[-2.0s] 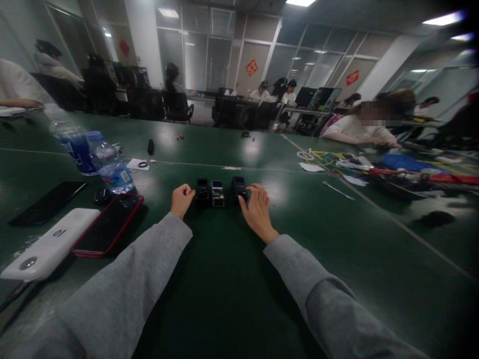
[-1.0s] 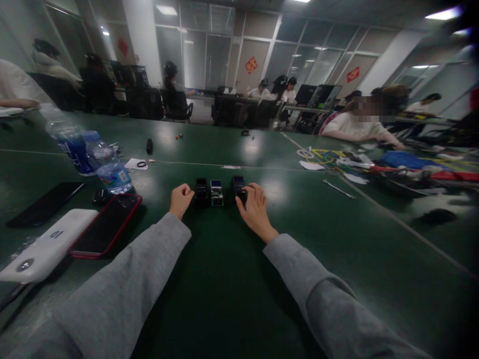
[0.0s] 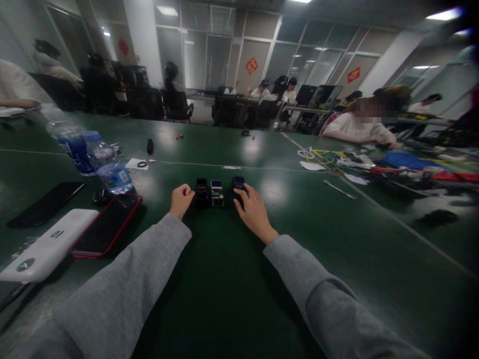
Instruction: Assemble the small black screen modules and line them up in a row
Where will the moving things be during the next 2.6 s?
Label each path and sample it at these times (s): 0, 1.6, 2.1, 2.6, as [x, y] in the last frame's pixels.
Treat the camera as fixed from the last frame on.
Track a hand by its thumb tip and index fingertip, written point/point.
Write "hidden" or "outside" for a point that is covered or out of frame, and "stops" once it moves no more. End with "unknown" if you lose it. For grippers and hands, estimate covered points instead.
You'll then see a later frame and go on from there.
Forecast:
circuit board with small screen: [217, 192] hidden [474, 312] [474, 312]

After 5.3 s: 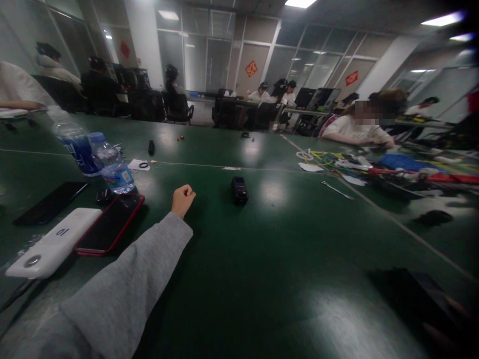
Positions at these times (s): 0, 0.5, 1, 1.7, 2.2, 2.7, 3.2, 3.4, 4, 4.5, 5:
black module casing: hidden [226, 228] [211, 191] stops
left hand: [193, 195]/[188, 197] [194, 195]/[189, 198] [207, 193]/[195, 199] stops

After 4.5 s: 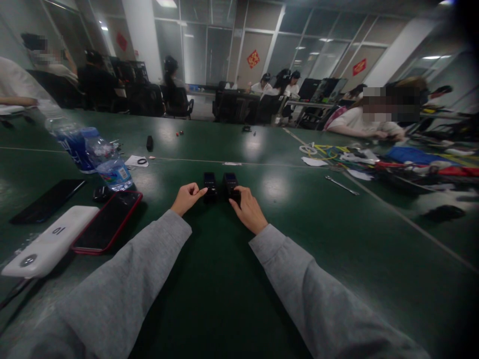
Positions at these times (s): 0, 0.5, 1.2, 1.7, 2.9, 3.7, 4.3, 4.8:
left hand: [206, 189]/[193, 195] [208, 190]/[194, 195] [207, 190]/[194, 195] [207, 188]/[194, 195] [207, 189]/[201, 181] [209, 191]/[208, 180] stops

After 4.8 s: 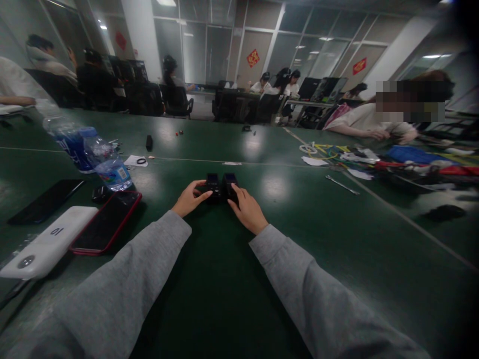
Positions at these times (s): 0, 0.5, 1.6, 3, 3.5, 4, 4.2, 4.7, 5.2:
black module casing: [213, 187] [213, 187] [214, 189] [217, 185] [213, 173] [200, 184] stops
black module casing: [230, 186] [229, 186] [250, 185] [259, 183] stops
left hand: [210, 193]/[206, 182] [210, 193]/[204, 178] [218, 208]/[222, 189] [219, 199]/[218, 192] [209, 188]/[210, 185] [196, 194]/[198, 189] stops
right hand: [230, 200]/[232, 185] [226, 199]/[230, 181] [242, 191]/[244, 178] [237, 196]/[237, 185] [236, 196]/[237, 185] [236, 195]/[236, 184] [235, 196]/[235, 185] stops

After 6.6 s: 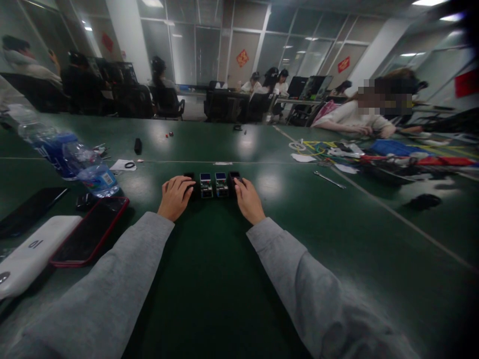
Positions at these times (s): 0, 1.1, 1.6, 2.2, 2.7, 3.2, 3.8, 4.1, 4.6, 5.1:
left hand: [191, 189]/[195, 183] [203, 202]/[207, 189] [209, 197]/[209, 189] [208, 197]/[206, 188] [205, 198]/[201, 180] [204, 198]/[204, 189] stops
right hand: [238, 187]/[235, 179] [223, 199]/[218, 187] stops

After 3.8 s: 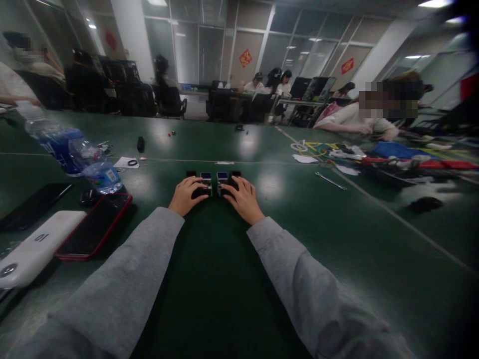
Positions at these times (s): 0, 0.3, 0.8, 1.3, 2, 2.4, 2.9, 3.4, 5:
left hand: [206, 196]/[206, 187] [206, 195]/[206, 186] [206, 196]/[206, 187] [206, 196]/[206, 187] [206, 191]/[205, 179] [196, 184]/[200, 179] [194, 185]/[200, 181] [184, 179]/[189, 177] [185, 179]/[189, 177]
right hand: [227, 195]/[224, 186] [227, 195]/[224, 185] [226, 197]/[222, 187] [226, 196]/[223, 187] [226, 195]/[223, 185] [236, 187]/[234, 180] [233, 191]/[231, 180] [244, 183]/[240, 179] [245, 182]/[245, 177]

